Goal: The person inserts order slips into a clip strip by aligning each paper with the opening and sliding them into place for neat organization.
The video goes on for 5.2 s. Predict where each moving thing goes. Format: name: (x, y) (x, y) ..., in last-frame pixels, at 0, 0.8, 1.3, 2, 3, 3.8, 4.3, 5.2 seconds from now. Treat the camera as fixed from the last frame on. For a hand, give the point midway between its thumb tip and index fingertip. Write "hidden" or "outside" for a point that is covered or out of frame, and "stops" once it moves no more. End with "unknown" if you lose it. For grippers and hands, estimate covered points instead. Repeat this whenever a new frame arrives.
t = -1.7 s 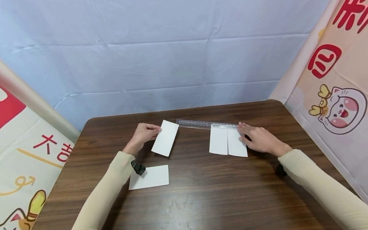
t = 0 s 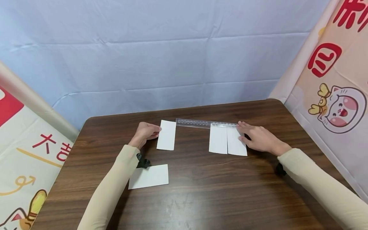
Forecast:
white paper order slip: (167, 135) (170, 133) (172, 133) (173, 134) (177, 134) (180, 134) (182, 134) (185, 134)
left hand: (165, 128) (168, 127) (170, 126) (172, 127) (175, 127) (178, 127) (180, 127) (183, 127)

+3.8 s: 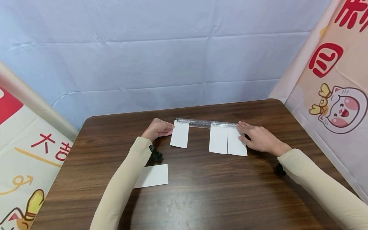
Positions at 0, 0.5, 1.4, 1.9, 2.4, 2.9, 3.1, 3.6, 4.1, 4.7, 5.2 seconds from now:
white paper order slip: (180, 134) (182, 133) (185, 134) (187, 134) (188, 134) (189, 134) (190, 134) (191, 134) (194, 135) (196, 134) (199, 135)
left hand: (178, 127) (180, 126) (183, 127) (185, 127) (186, 126) (187, 127) (189, 127) (190, 127) (193, 128) (194, 127) (198, 128)

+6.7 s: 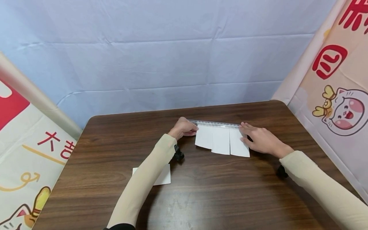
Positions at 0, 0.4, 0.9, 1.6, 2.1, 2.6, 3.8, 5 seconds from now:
white paper order slip: (160, 176) (160, 176) (160, 176) (160, 176) (160, 176) (160, 176) (160, 176) (153, 179)
left hand: (203, 129) (202, 128) (203, 129) (198, 132) (195, 135) (190, 144) (168, 166) (166, 170)

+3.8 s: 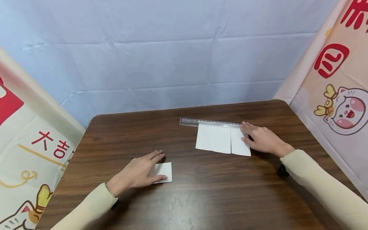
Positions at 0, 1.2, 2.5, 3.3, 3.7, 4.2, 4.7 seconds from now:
white paper order slip: (154, 174) (154, 176) (155, 178) (154, 170) (155, 166) (158, 155) (162, 147)
left hand: (170, 165) (168, 169) (165, 167) (165, 159) (165, 154) (166, 144) (170, 138)

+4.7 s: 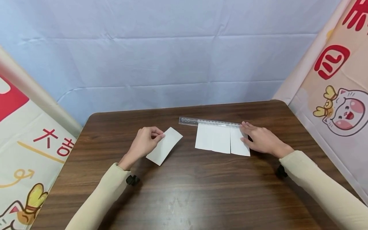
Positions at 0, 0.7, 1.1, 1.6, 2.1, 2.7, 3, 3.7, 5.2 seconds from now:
white paper order slip: (164, 146) (169, 136) (168, 135) (168, 133) (169, 132) (170, 132) (170, 132) (172, 132) (177, 131)
left hand: (169, 136) (170, 127) (169, 126) (166, 126) (167, 126) (167, 126) (168, 126) (170, 125) (176, 124)

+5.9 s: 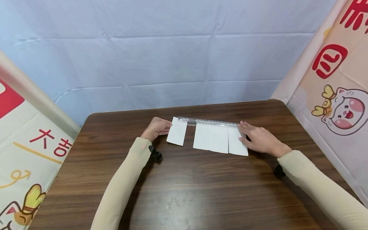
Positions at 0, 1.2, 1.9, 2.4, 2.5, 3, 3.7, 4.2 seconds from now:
white paper order slip: (177, 132) (184, 133) (186, 133) stops
left hand: (176, 124) (183, 126) (186, 126) (187, 126) (187, 126) (187, 126) (183, 128) (178, 130)

